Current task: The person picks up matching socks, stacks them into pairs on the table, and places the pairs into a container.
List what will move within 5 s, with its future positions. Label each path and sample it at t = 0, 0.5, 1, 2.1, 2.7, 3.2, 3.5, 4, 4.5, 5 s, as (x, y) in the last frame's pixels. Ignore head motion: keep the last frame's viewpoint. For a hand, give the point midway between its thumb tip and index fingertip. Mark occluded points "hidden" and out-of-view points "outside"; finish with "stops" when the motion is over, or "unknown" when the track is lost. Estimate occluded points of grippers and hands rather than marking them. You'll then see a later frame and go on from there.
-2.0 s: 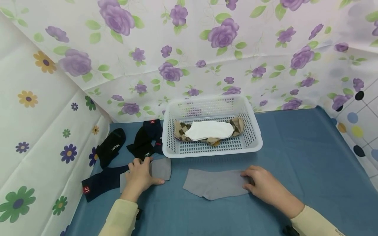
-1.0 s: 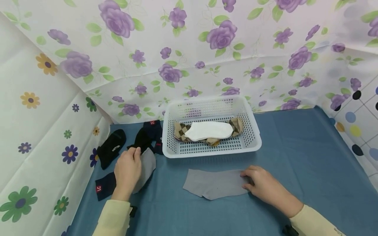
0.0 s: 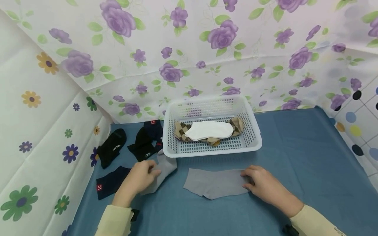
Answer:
gray sock: (162, 172) (165, 174) (200, 175) (218, 166) (217, 169) (216, 165) (216, 164) (217, 163) (219, 177) (219, 180)
left hand: (157, 171) (170, 156) (202, 165) (187, 158) (184, 160) (185, 160) (186, 157) (184, 159) (189, 166) (191, 171)
right hand: (237, 180) (235, 179) (219, 171) (249, 165) (244, 169) (240, 159) (244, 152) (246, 155) (244, 163) (240, 171)

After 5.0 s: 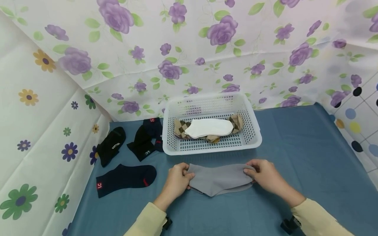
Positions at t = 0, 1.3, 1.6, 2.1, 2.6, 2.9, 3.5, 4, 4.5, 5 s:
gray sock: (219, 178) (218, 178) (218, 179) (217, 179) (218, 178) (218, 179) (218, 179) (218, 181) (218, 165) (212, 130)
gray sock: (223, 191) (223, 191) (223, 191) (223, 191) (223, 191) (223, 190) (222, 187) (222, 165) (224, 157) (208, 120)
left hand: (191, 169) (201, 178) (198, 181) (197, 179) (188, 167) (189, 169) (189, 173) (191, 175) (189, 159) (181, 128)
right hand: (240, 168) (232, 176) (235, 175) (235, 175) (242, 165) (241, 169) (239, 171) (242, 176) (253, 157) (245, 120)

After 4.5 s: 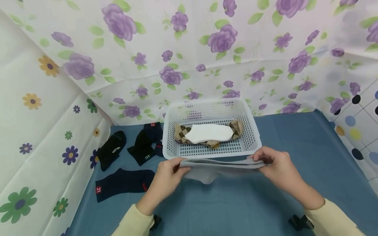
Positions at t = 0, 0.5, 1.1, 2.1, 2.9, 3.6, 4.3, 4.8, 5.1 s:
gray sock: (217, 170) (212, 135) (209, 123) (208, 131) stops
gray sock: (220, 161) (213, 124) hidden hidden hidden hidden hidden hidden hidden
left hand: (189, 164) (181, 132) (177, 118) (182, 126) (181, 128) (176, 119) (191, 167) (161, 165) (136, 173)
right hand: (253, 162) (245, 125) (233, 119) (230, 127) (231, 125) (231, 121) (244, 158) (248, 164) (249, 166)

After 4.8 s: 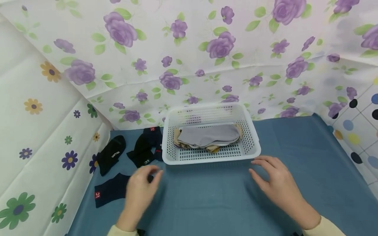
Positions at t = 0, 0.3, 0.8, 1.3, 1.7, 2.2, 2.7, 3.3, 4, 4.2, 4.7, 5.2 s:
navy sock with red logo: (118, 187) (130, 184) (131, 184) (142, 188) (179, 189) (218, 187) (215, 183) (222, 179) (220, 194) (219, 196) (219, 197) (217, 192)
left hand: (160, 169) (135, 177) (136, 180) (147, 185) (181, 184) (216, 187) (206, 185) (197, 174) (200, 196) (198, 190) (194, 182) (188, 180)
right hand: (247, 168) (249, 170) (249, 175) (247, 179) (238, 181) (222, 183) (237, 178) (242, 177) (247, 189) (247, 192) (244, 190) (244, 195)

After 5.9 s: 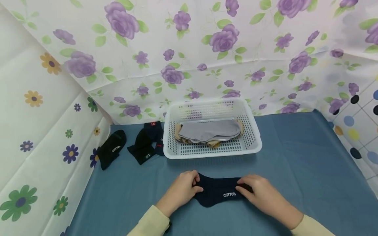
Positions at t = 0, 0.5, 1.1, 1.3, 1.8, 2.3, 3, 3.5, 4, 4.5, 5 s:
navy sock with red logo: (156, 133) (156, 133) (156, 133) (156, 133) (156, 130) (155, 131) (144, 126) (162, 129) (206, 154) (227, 162) (229, 165)
left hand: (198, 184) (197, 187) (172, 168) (157, 149) (166, 135) (163, 140) (136, 123) (153, 128) (199, 153) (218, 174) (220, 182)
right hand: (233, 186) (235, 189) (235, 190) (235, 190) (236, 190) (236, 190) (235, 189) (233, 175) (227, 166) (227, 160) (226, 158)

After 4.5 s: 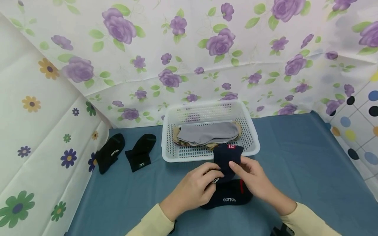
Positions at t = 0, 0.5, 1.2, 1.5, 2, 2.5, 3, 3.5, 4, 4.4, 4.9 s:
navy sock with red logo: (225, 165) (226, 167) (219, 177) (217, 177) (213, 176) (214, 174) (218, 187) (216, 190) stops
left hand: (217, 176) (218, 184) (221, 160) (213, 163) (199, 157) (186, 160) (191, 175) (187, 176) (188, 179) (195, 181) (200, 190)
right hand: (225, 162) (224, 160) (224, 179) (214, 177) (228, 186) (245, 169) (244, 180) (244, 183) (245, 186) (238, 180) (229, 190)

